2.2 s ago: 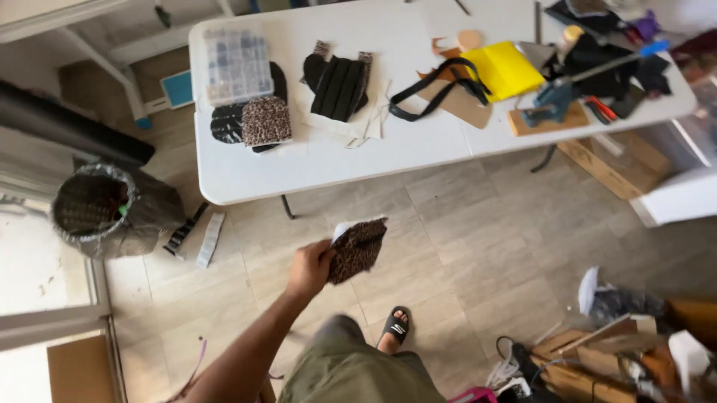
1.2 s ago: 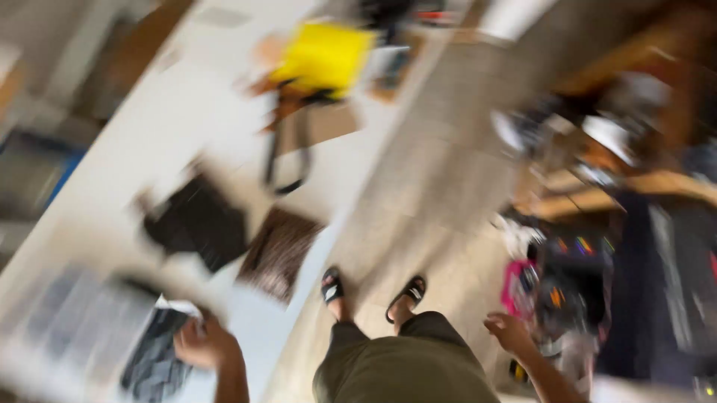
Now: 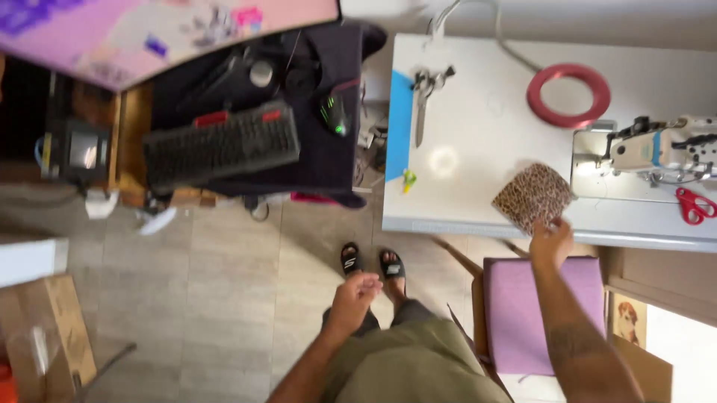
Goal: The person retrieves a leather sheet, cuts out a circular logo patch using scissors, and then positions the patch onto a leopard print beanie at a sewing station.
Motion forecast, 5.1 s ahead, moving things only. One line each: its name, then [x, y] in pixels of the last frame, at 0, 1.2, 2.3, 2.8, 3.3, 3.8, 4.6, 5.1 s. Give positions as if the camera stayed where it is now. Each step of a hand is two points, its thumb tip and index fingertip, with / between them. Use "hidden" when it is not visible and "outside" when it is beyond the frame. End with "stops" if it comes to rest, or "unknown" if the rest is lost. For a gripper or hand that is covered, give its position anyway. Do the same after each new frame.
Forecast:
large metal scissors: [422, 98] [473, 222] outside outside [243, 377] [175, 330] outside outside
left hand: [376, 288]/[379, 279] [435, 252]/[445, 233] outside outside outside outside outside outside
right hand: [533, 221]/[551, 221] [511, 203]/[496, 209] outside outside [280, 365]/[279, 342] [209, 318]/[213, 301] outside outside

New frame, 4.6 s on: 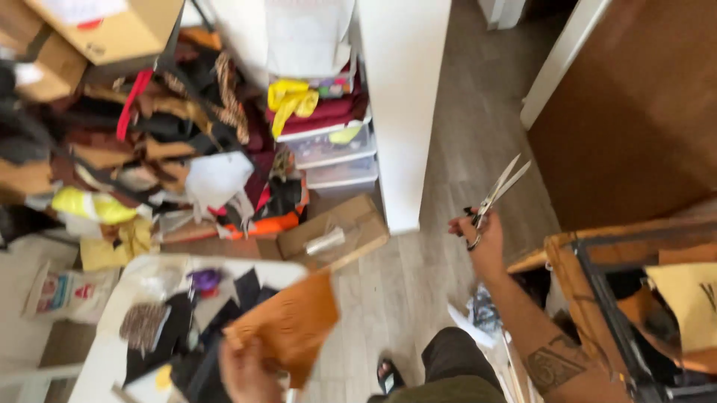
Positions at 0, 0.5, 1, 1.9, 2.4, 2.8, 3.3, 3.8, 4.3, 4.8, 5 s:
large metal scissors: [487, 205] [490, 15] outside outside outside outside outside hidden hidden outside hidden
orange leather sheet with logos: [286, 325] [431, 199] [403, 208] outside outside outside outside outside outside outside outside
left hand: [254, 353]/[247, 343] [393, 196]/[384, 191] [374, 228]/[358, 220] outside outside outside outside outside outside outside outside
right hand: [463, 215]/[472, 211] [465, 33]/[477, 25] outside outside outside outside outside unknown

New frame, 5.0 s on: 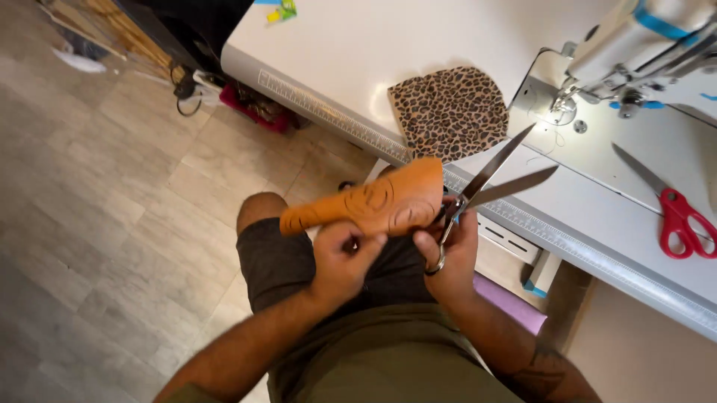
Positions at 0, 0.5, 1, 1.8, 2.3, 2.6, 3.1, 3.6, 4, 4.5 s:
large metal scissors: [464, 203] [429, 184] [428, 176] [390, 153] [429, 135] [411, 255] [372, 255] [365, 255] [371, 262] [369, 261]
orange leather sheet with logos: [370, 201] [340, 199] [345, 204] [356, 230] [348, 221] [297, 217] [310, 221] [301, 215] [299, 213] [300, 221]
left hand: [381, 233]/[371, 237] [350, 215]/[331, 190] [352, 207]/[337, 187] [346, 248]/[342, 191] [339, 229]/[339, 182] [290, 219]/[264, 142] [300, 233]/[284, 167] [308, 229]/[283, 172] [303, 231]/[280, 178] [309, 241]/[280, 179]
right hand: [414, 234]/[442, 200] [386, 220]/[418, 183] [377, 205]/[414, 176] [369, 213]/[374, 168] [400, 185]/[420, 142] [407, 305]/[391, 254] [365, 301]/[360, 269] [356, 299]/[354, 268] [361, 298]/[367, 280] [361, 298]/[361, 278]

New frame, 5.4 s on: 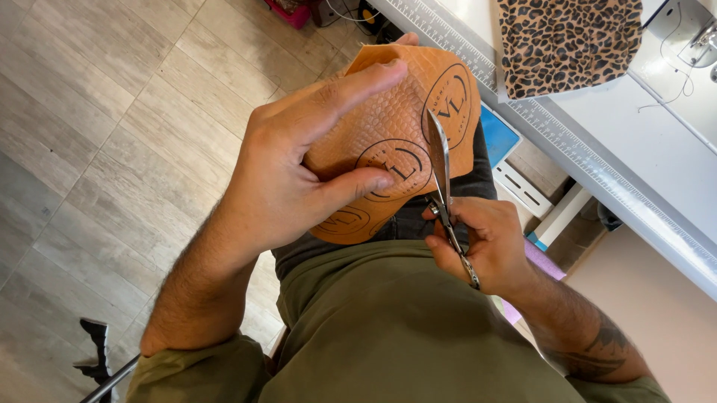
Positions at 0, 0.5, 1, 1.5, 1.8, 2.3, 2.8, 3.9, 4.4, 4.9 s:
large metal scissors: [441, 204] [438, 210] [435, 218] [430, 225] [438, 215] [449, 166] [472, 161] [482, 163] [479, 165] [481, 169]
orange leather sheet with logos: [390, 140] [382, 144] [371, 153] [361, 160] [368, 144] [426, 79] [408, 81] [454, 63] [433, 63] [425, 64]
left hand: [399, 170]/[393, 73] [389, 176]/[389, 78] [381, 185]/[387, 81] [369, 194]/[392, 96] [350, 165]/[323, 9] [435, 167]/[440, 175] [427, 108]/[430, 125] [313, 137]/[333, 49] [365, 100]/[344, 49] [386, 117]/[323, 29]
right hand: [429, 236]/[429, 221] [427, 238]/[430, 231] [428, 243]/[428, 229] [429, 250]/[434, 244] [428, 246]/[428, 236] [434, 205]/[438, 199] [448, 198]/[454, 199] [460, 191]/[464, 182] [454, 195]/[459, 186] [454, 202]/[456, 182]

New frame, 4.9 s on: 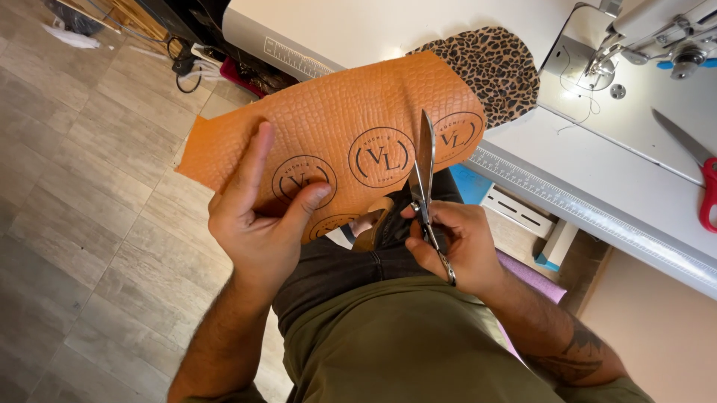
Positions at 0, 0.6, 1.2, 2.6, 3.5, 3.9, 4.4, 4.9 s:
large metal scissors: [423, 206] [421, 206] [420, 214] [422, 236] [421, 236] [421, 241] [422, 250] [424, 262]
orange leather sheet with logos: [342, 140] [340, 159] [329, 166] [308, 181] [314, 186] [308, 189] [301, 193] [300, 200]
left hand: [324, 181]/[259, 132] [326, 204]/[255, 156] [316, 215]/[238, 164] [301, 229]/[231, 162] [309, 230]/[246, 163] [302, 233]/[242, 164] [299, 239]/[242, 167] [295, 243]/[249, 165]
right hand: [407, 238]/[405, 220] [405, 237]/[403, 221] [406, 240]/[406, 226] [413, 262]/[414, 248] [411, 263]/[411, 247] [416, 267]/[415, 254] [419, 271]/[416, 260] [424, 279]/[426, 274]

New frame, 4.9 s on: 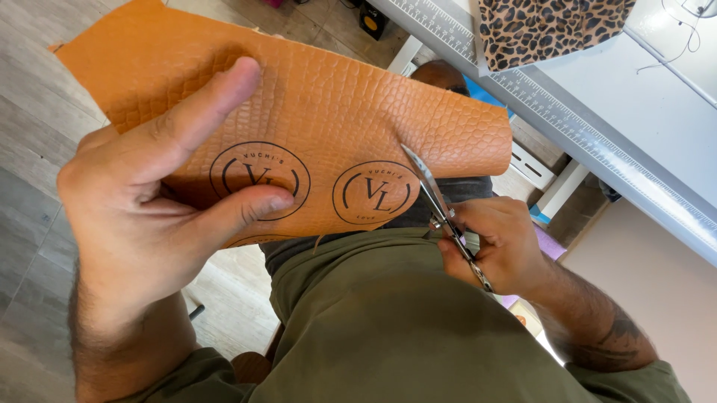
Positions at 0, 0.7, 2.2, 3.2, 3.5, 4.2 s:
large metal scissors: [445, 219] [431, 185] [460, 167] [467, 161] [462, 162] [452, 165]
orange leather sheet with logos: [308, 134] [370, 71] [443, 51] [409, 70] [405, 70] [388, 73]
left hand: [299, 193]/[233, 74] [319, 54]/outside [404, 101]/[402, 29] [409, 149]/[411, 92] [409, 148]/[411, 92] [400, 148]/[403, 95]
right hand: [442, 238]/[446, 234] [430, 220]/[422, 210] [433, 188]/[446, 182] [438, 192]/[459, 188] [438, 190]/[459, 190] [428, 190]/[453, 193]

